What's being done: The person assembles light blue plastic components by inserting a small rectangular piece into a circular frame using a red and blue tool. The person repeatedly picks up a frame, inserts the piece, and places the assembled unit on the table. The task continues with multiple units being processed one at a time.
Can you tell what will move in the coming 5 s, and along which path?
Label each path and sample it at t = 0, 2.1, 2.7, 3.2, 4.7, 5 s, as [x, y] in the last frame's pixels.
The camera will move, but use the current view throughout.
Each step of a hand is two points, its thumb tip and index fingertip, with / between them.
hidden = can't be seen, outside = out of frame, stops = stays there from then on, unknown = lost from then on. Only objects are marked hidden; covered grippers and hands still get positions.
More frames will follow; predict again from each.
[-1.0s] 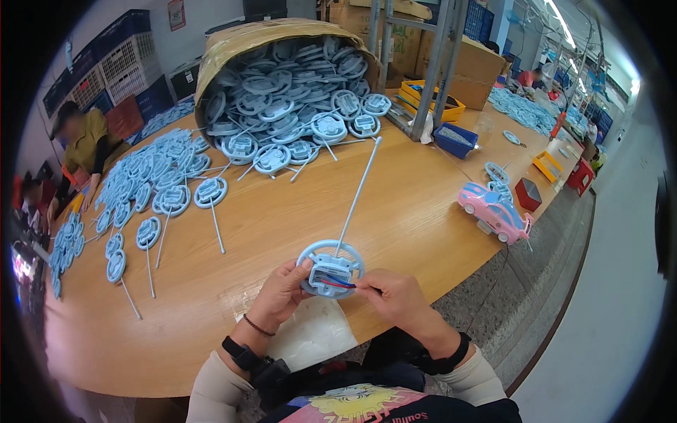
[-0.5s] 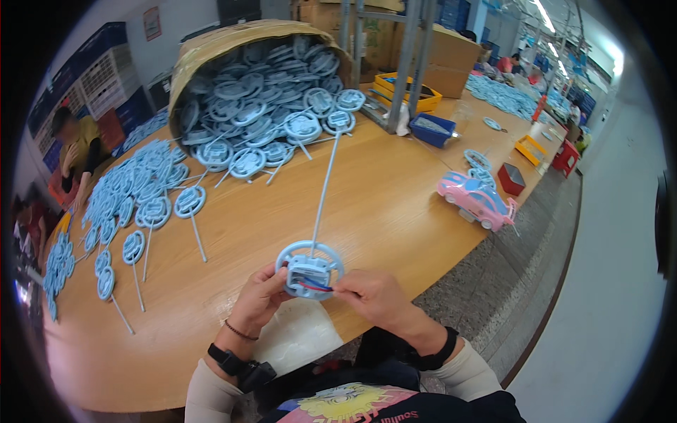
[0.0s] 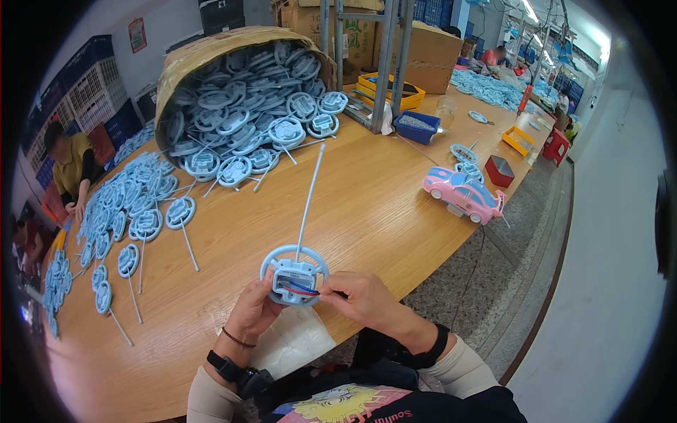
white cable tool with red and blue leads: [320, 293] hidden [239, 318] [255, 318] stops
large cardboard box of blue parts: [243, 90] [243, 90] [243, 90] [243, 90] [224, 99] [230, 108]
light blue toy steering wheel with antenna: [294, 276] [98, 261] [93, 271] hidden hidden hidden
left hand: [265, 269]/[290, 267] [134, 255]/[118, 237] [158, 340]/[139, 323] [171, 251]/[158, 237] [178, 183]/[171, 179] [176, 212]/[173, 209]

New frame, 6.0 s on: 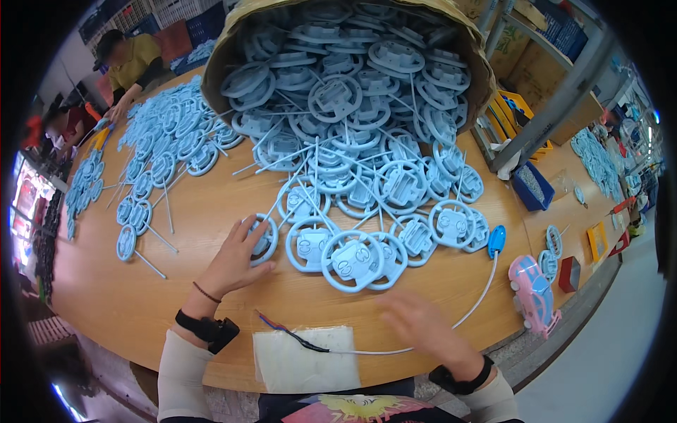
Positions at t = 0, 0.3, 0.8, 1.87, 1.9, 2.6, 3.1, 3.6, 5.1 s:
white cable tool with red and blue leads: [301, 341] [318, 340] [308, 345] [336, 327] [336, 328] [334, 338] [328, 335] [352, 267] [349, 315]
light blue toy steering wheel with antenna: [258, 238] [272, 219] [257, 272] [282, 313] [282, 313] [287, 324] [280, 328] [122, 255] hidden
light blue toy steering wheel with antenna: [352, 260] [352, 260] [352, 260] [352, 260] [352, 260] [352, 260] [352, 260] [346, 251] [306, 287]
left hand: [271, 260]/[263, 225] [280, 225]/[254, 208] [244, 283]/[250, 274] [256, 313]/[266, 302] [257, 313]/[267, 302] [256, 322]/[266, 313] [253, 321]/[277, 312] [256, 241]/[267, 234] [273, 266]/[288, 258]
right hand: [385, 319]/[382, 302] [336, 349]/[336, 334] [333, 346]/[328, 337] [360, 323]/[356, 315] [360, 323]/[356, 315] [331, 343]/[333, 333] [323, 343]/[326, 333] [355, 273]/[362, 256] [346, 311]/[354, 305]

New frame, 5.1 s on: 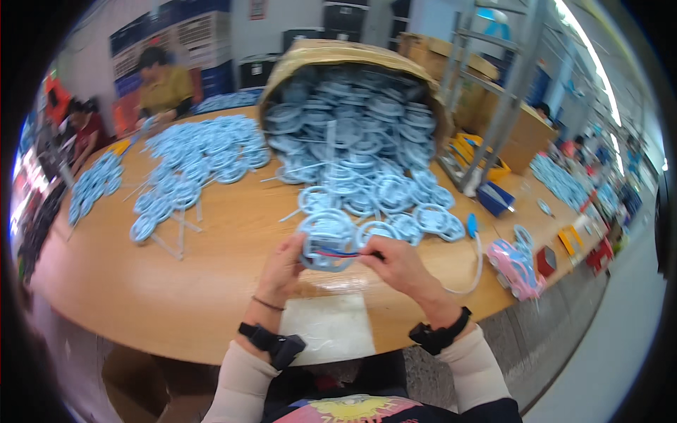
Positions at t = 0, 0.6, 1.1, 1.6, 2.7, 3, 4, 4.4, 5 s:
white cable tool with red and blue leads: [365, 254] [351, 256] [360, 248] [332, 225] [341, 242] [350, 241] [364, 247] [365, 233] [357, 251]
light blue toy steering wheel with antenna: [327, 246] [314, 245] [159, 210] hidden hidden hidden hidden hidden hidden
light blue toy steering wheel with antenna: [330, 221] [330, 221] [330, 221] [313, 236] [308, 226] [316, 229] [181, 204] stops
light blue toy steering wheel with antenna: [378, 235] [378, 235] [378, 235] [378, 235] [378, 235] [378, 235] [374, 234] [336, 247] [321, 248]
left hand: [299, 235]/[310, 232] [287, 230]/[308, 229] [273, 227]/[271, 222] [328, 249]/[311, 230] [286, 228]/[298, 221] [285, 226]/[305, 219] [258, 216]/[276, 216] [312, 236]/[326, 237] [301, 231]/[312, 232]
right hand: [361, 259]/[366, 255] [347, 262]/[351, 256] [354, 254]/[363, 244] [324, 229]/[332, 233] [343, 249]/[349, 243] [344, 246]/[350, 242] [362, 256]/[372, 248] [356, 238]/[364, 235] [355, 255]/[362, 249]

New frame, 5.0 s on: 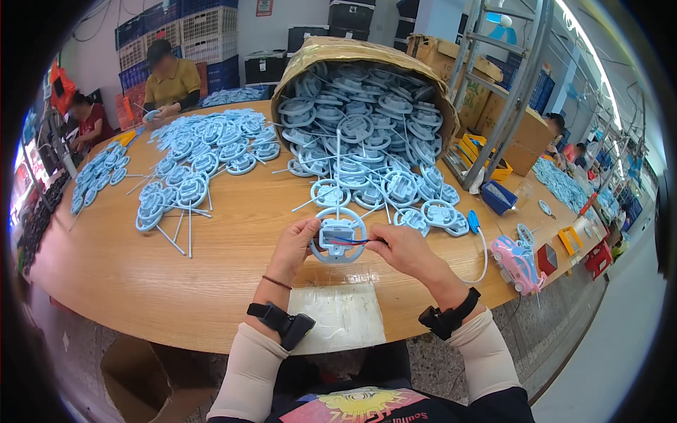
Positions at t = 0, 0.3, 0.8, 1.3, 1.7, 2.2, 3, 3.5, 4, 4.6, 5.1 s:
white cable tool with red and blue leads: [370, 241] [381, 240] [371, 243] [359, 247] [398, 235] [348, 232] [362, 233] [369, 238] [359, 235] [346, 234] [336, 211]
light blue toy steering wheel with antenna: [338, 235] [346, 230] [345, 232] [319, 237] [220, 184] stops
light blue toy steering wheel with antenna: [410, 222] [410, 222] [410, 222] [410, 222] [414, 223] [347, 237] [331, 227] [337, 229] [327, 226] [299, 218] [218, 169]
left hand: [315, 221]/[325, 223] [320, 224]/[328, 223] [312, 222]/[324, 224] [289, 213]/[305, 216] [281, 208]/[292, 211] [337, 231]/[351, 232] [310, 218]/[317, 214] [312, 221]/[322, 220] [300, 215]/[320, 211] [270, 207]/[284, 205] [278, 194]/[283, 196]
right hand: [368, 245]/[375, 239] [375, 246]/[381, 242] [369, 249]/[374, 243] [359, 251]/[362, 245] [399, 239]/[405, 235] [343, 242]/[343, 237] [361, 236]/[366, 233] [365, 243]/[370, 238] [355, 239]/[361, 237] [344, 239]/[349, 237] [339, 215]/[343, 211]

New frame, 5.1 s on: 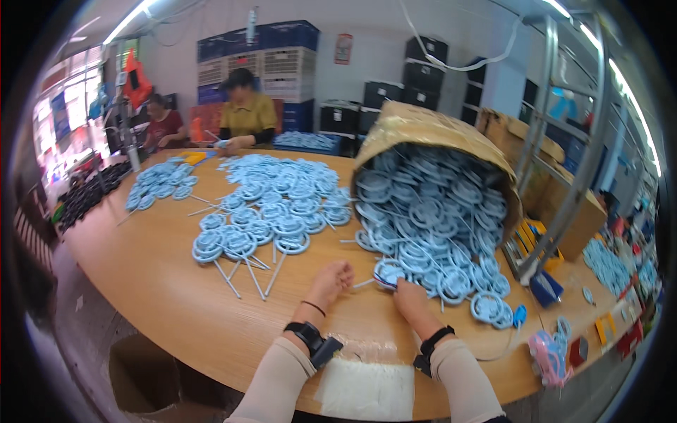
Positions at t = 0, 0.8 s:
white cable tool with red and blue leads: [394, 287] [443, 302]
light blue toy steering wheel with antenna: [389, 273] [372, 294]
left hand: [341, 261]/[346, 263] [349, 283]/[356, 282]
right hand: [395, 291]/[400, 288] [440, 307]/[444, 302]

